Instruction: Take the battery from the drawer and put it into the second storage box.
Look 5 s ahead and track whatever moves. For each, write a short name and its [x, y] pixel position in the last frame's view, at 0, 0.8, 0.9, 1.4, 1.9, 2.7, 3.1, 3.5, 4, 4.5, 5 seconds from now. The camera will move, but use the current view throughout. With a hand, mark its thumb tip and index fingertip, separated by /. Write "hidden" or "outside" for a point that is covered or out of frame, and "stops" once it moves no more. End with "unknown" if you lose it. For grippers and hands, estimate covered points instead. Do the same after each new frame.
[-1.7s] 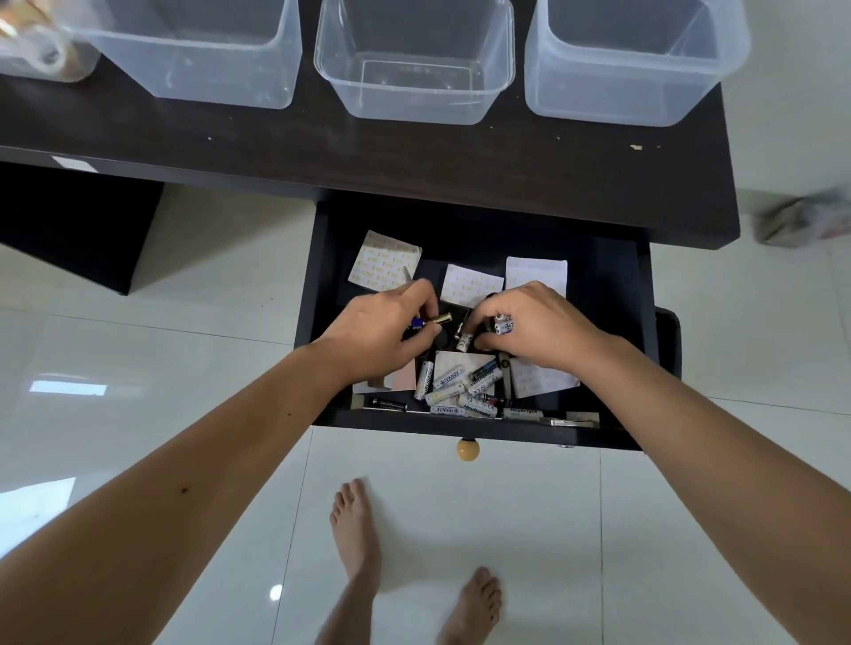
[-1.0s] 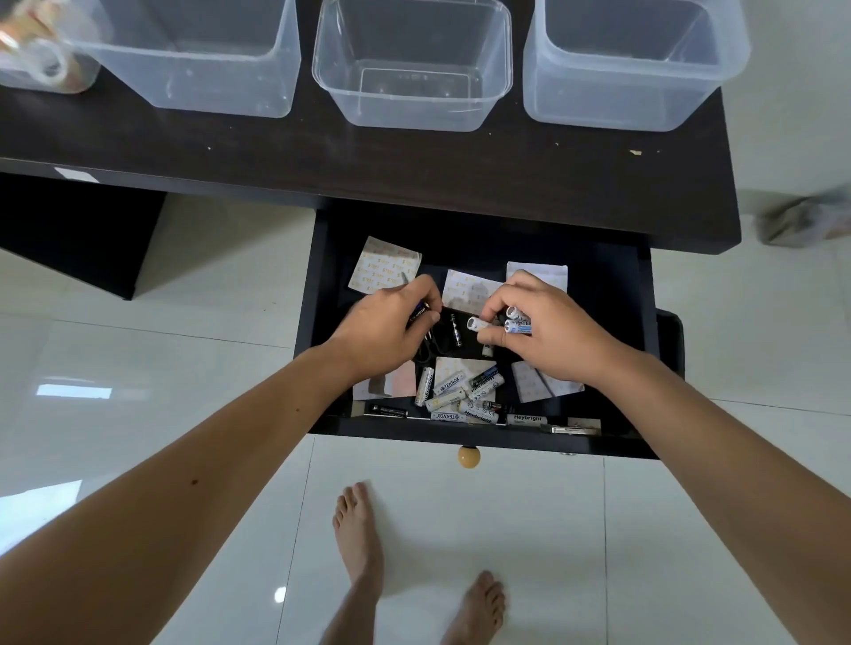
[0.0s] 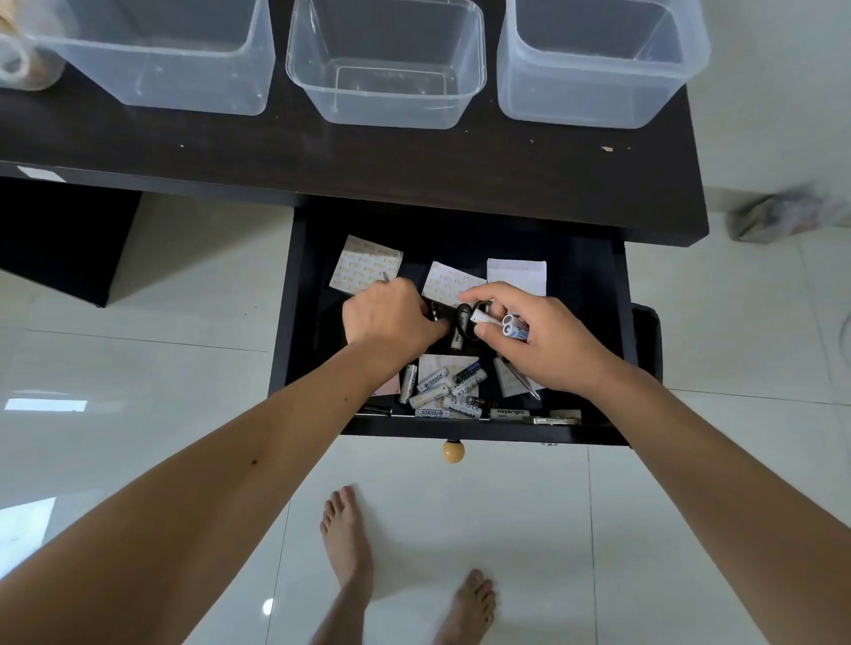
bunch of mixed batteries: [432, 311] [400, 301] [400, 306] [394, 302] [392, 319] [409, 347] [415, 346] [410, 345] [405, 333] [407, 344] [408, 354]
bunch of white batteries: [509, 324] [479, 332] [479, 332] [484, 330] [509, 328] [496, 358] [507, 344] [501, 341] [484, 360] [497, 343] [501, 351]
left hand: [450, 312]/[420, 314] [411, 316]/[424, 307] [410, 317]/[433, 303] [417, 315]/[432, 294] [424, 335]/[427, 326] [443, 385]/[434, 363] [442, 378]/[434, 352] [436, 368]/[426, 351] [430, 343]/[434, 338] [418, 357]/[434, 367] [440, 403]/[442, 374]
right hand: [479, 327]/[464, 306] [464, 348]/[445, 335] [464, 349]/[445, 336] [455, 342]/[449, 337] [472, 334]/[458, 331] [467, 387]/[467, 370] [470, 371]/[488, 357] [467, 363]/[471, 355] [456, 385]/[457, 371] [475, 359]/[457, 335] [470, 389]/[479, 376]

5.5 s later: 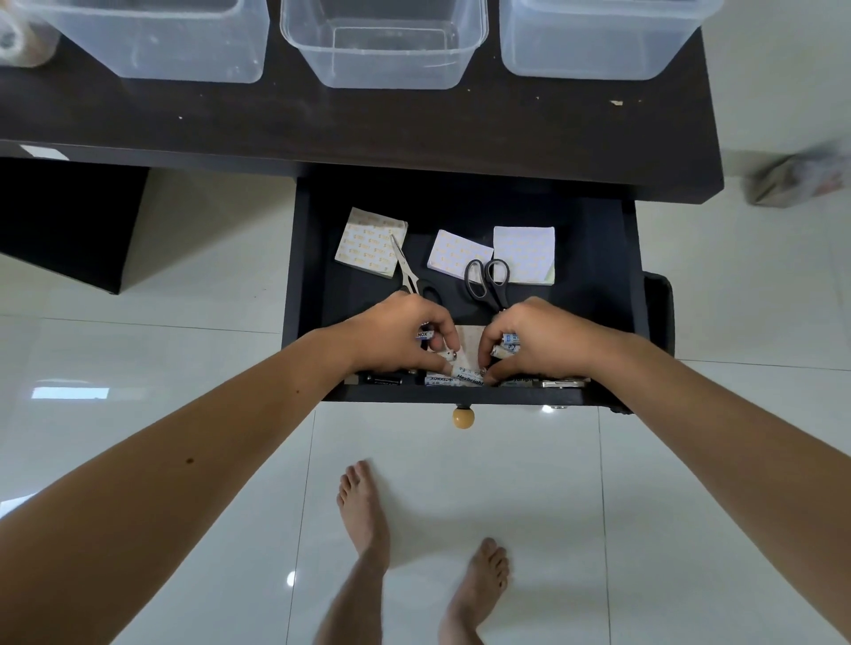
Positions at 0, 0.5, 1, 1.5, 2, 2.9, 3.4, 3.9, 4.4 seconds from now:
bunch of mixed batteries: [428, 336] [411, 299] [415, 304] [421, 305] [427, 318] [423, 356] [418, 334] [397, 319] [347, 278]
bunch of white batteries: [507, 344] [506, 327] [487, 348] [503, 332] [524, 323] [525, 354] [522, 357] [529, 350] [487, 317]
left hand: [450, 369]/[452, 348] [441, 311]/[450, 310] [439, 322]/[444, 319] [446, 322]/[449, 316] [449, 331]/[454, 336] [445, 379]/[454, 380] [445, 347]/[451, 349] [435, 329]/[448, 325] [376, 294]/[386, 281]
right hand: [478, 384]/[474, 364] [475, 355]/[474, 346] [464, 380]/[457, 367] [480, 351]/[464, 335] [518, 360]/[498, 345] [511, 379]/[495, 373] [508, 381]/[501, 375] [506, 384]/[497, 378] [474, 353]/[458, 340]

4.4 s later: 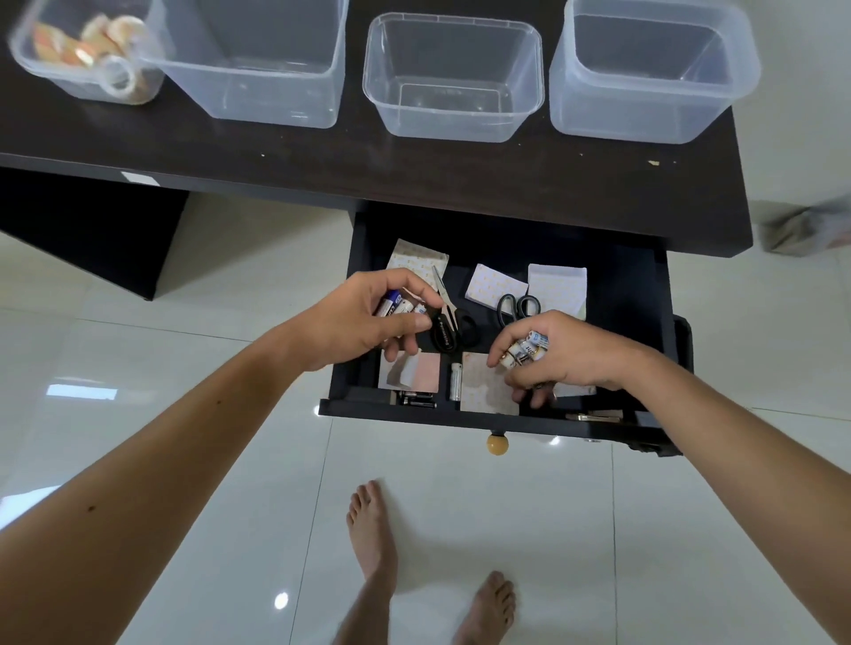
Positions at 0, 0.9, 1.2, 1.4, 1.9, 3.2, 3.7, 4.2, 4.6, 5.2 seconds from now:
bunch of mixed batteries: [399, 306] [400, 306] [412, 306] [417, 307] [428, 322] [427, 275] [418, 278] [422, 283] stops
bunch of white batteries: [524, 350] [473, 368] [470, 374] [468, 371] [509, 337] [490, 342] [454, 363] [441, 374] [432, 376] [483, 342]
left hand: [424, 322]/[434, 311] [439, 320]/[429, 317] [442, 312]/[442, 307] [437, 316]/[443, 300] [448, 341]/[453, 326] [445, 264]/[447, 276] [438, 262]/[439, 272] [440, 266]/[441, 277] [439, 265]/[441, 276] [445, 271]/[460, 261]
right hand: [509, 383]/[495, 370] [460, 388]/[446, 375] [466, 388]/[453, 375] [461, 384]/[456, 374] [475, 348]/[479, 349] [459, 374]/[454, 352] [434, 387]/[419, 384] [415, 400]/[414, 392] [406, 401]/[421, 399] [445, 366]/[454, 366]

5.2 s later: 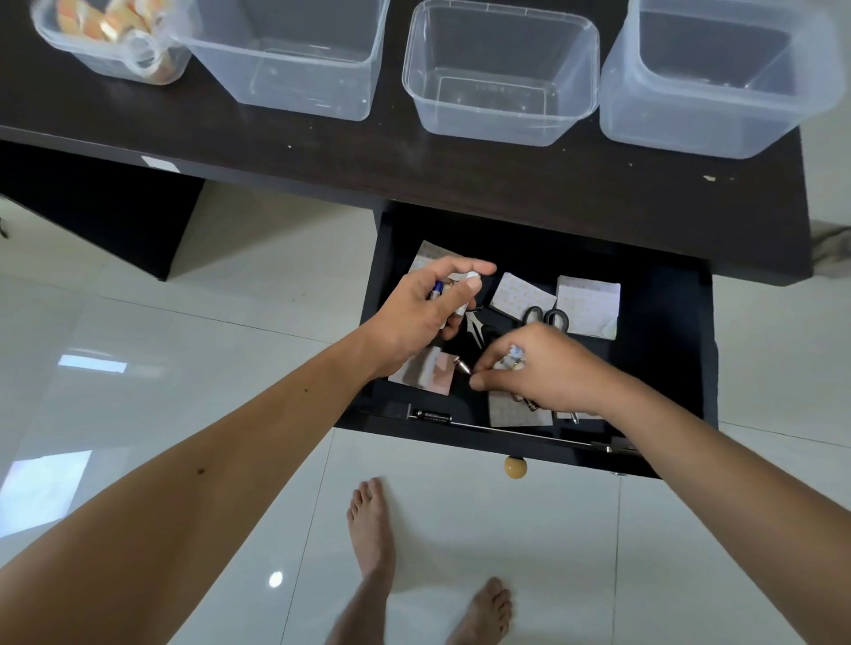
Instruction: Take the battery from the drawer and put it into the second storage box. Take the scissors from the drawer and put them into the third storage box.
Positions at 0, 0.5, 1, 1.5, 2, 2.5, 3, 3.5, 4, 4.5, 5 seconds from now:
bunch of mixed batteries: [452, 291] [465, 311] [440, 277] [440, 279] [425, 280] [204, 103] outside [277, 51] stops
bunch of white batteries: [509, 358] [541, 334] [490, 383] [467, 392] [509, 368] [432, 151] outside [327, 18] [304, 51] stops
scissors with black and gray handles: [545, 319] [545, 319] [545, 319] [545, 319] [545, 319] [545, 319] [545, 319] [545, 319] [545, 319] [545, 319] [554, 347]
left hand: [474, 280]/[491, 271] [496, 312]/[504, 311] [471, 262]/[468, 274] [470, 266]/[470, 277] [449, 263]/[450, 279] [216, 49]/[236, 77] outside outside outside [441, 220]/[445, 195] [469, 332]/[492, 316]
right hand: [467, 381]/[476, 381] [496, 334]/[496, 336] [459, 412]/[448, 395] [439, 415]/[447, 414] [461, 382]/[466, 388] [345, 133]/[353, 157] outside outside outside [560, 226]/[560, 205] [552, 373]/[561, 355]

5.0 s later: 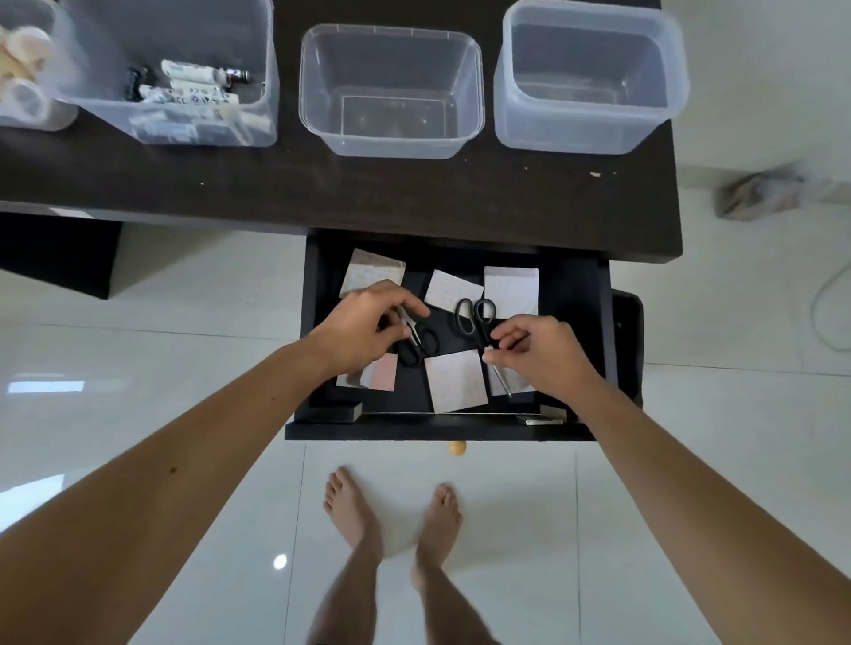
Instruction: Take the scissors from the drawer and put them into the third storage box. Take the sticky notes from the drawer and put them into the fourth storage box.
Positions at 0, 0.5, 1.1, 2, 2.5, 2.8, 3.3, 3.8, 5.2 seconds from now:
black scissors: [414, 331] [413, 333] [414, 323] [416, 74] [397, 100] stops
scissors with black and gray handles: [483, 335] [481, 339] [487, 317] [531, 158] [449, 60] [381, 68] [383, 107] stops
beige patterned sticky note pad: [372, 271] [372, 271] [372, 271] [372, 271] [372, 271] [372, 271] [372, 271] [388, 286] [401, 319]
pale pink square sticky note pad: [456, 380] [456, 380] [456, 380] [456, 380] [456, 380] [456, 380] [456, 380] [456, 380] [460, 364]
left hand: [404, 333]/[423, 317] [404, 344]/[415, 312] [417, 331]/[415, 321] [410, 56]/[411, 30] outside [261, 28]/outside [367, 252]/[373, 222] [405, 313]/[398, 264] [410, 354]/[412, 292]
right hand: [483, 359]/[490, 341] [490, 358]/[496, 353] [503, 340]/[505, 336] [554, 180]/[561, 155] [466, 75]/[472, 42] [399, 74]/[396, 44] [416, 122]/[414, 101] [482, 341]/[479, 323] [476, 356]/[472, 342]

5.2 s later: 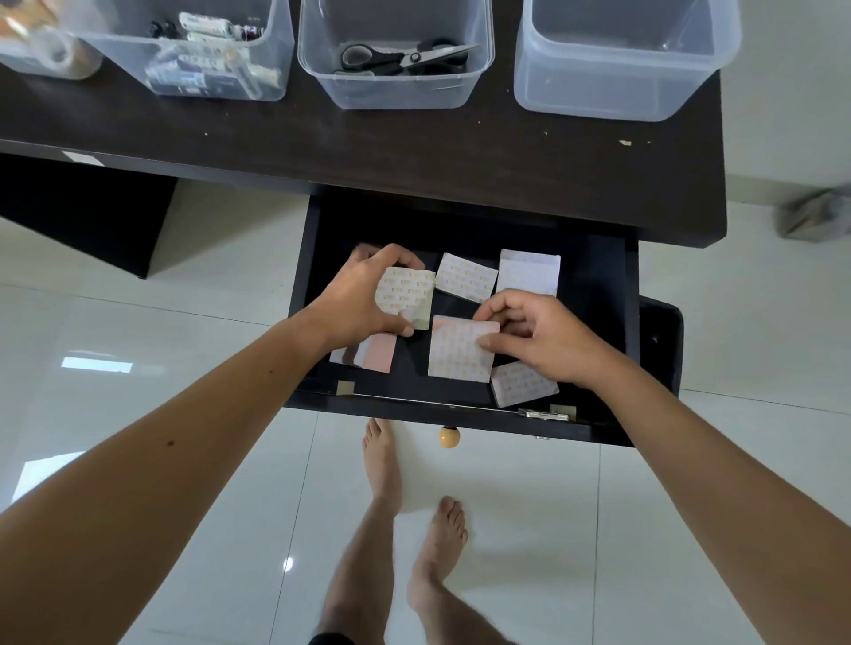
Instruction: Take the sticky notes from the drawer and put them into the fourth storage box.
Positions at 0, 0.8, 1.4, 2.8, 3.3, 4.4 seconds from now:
beige patterned sticky note pad: [404, 297] [397, 309] [415, 314] [413, 322] [414, 322] [415, 298]
pale pink square sticky note pad: [463, 348] [446, 304] [418, 288] [420, 322] [419, 323] [419, 297]
white square sticky note pad: [528, 273] [528, 273] [524, 279] [428, 325] [427, 324] [431, 312]
small lavender sticky note pad: [465, 278] [465, 278] [465, 278] [460, 279] [476, 275] [440, 276]
left hand: [410, 334]/[417, 268] [411, 271]/[427, 266] [415, 286]/[422, 256] [423, 320]/[432, 292] [423, 321]/[432, 291] [423, 303]/[427, 255]
right hand: [481, 342]/[477, 325] [467, 289]/[461, 272] [517, 307]/[525, 256] [477, 303]/[479, 268] [481, 304]/[494, 267] [515, 382]/[504, 362]

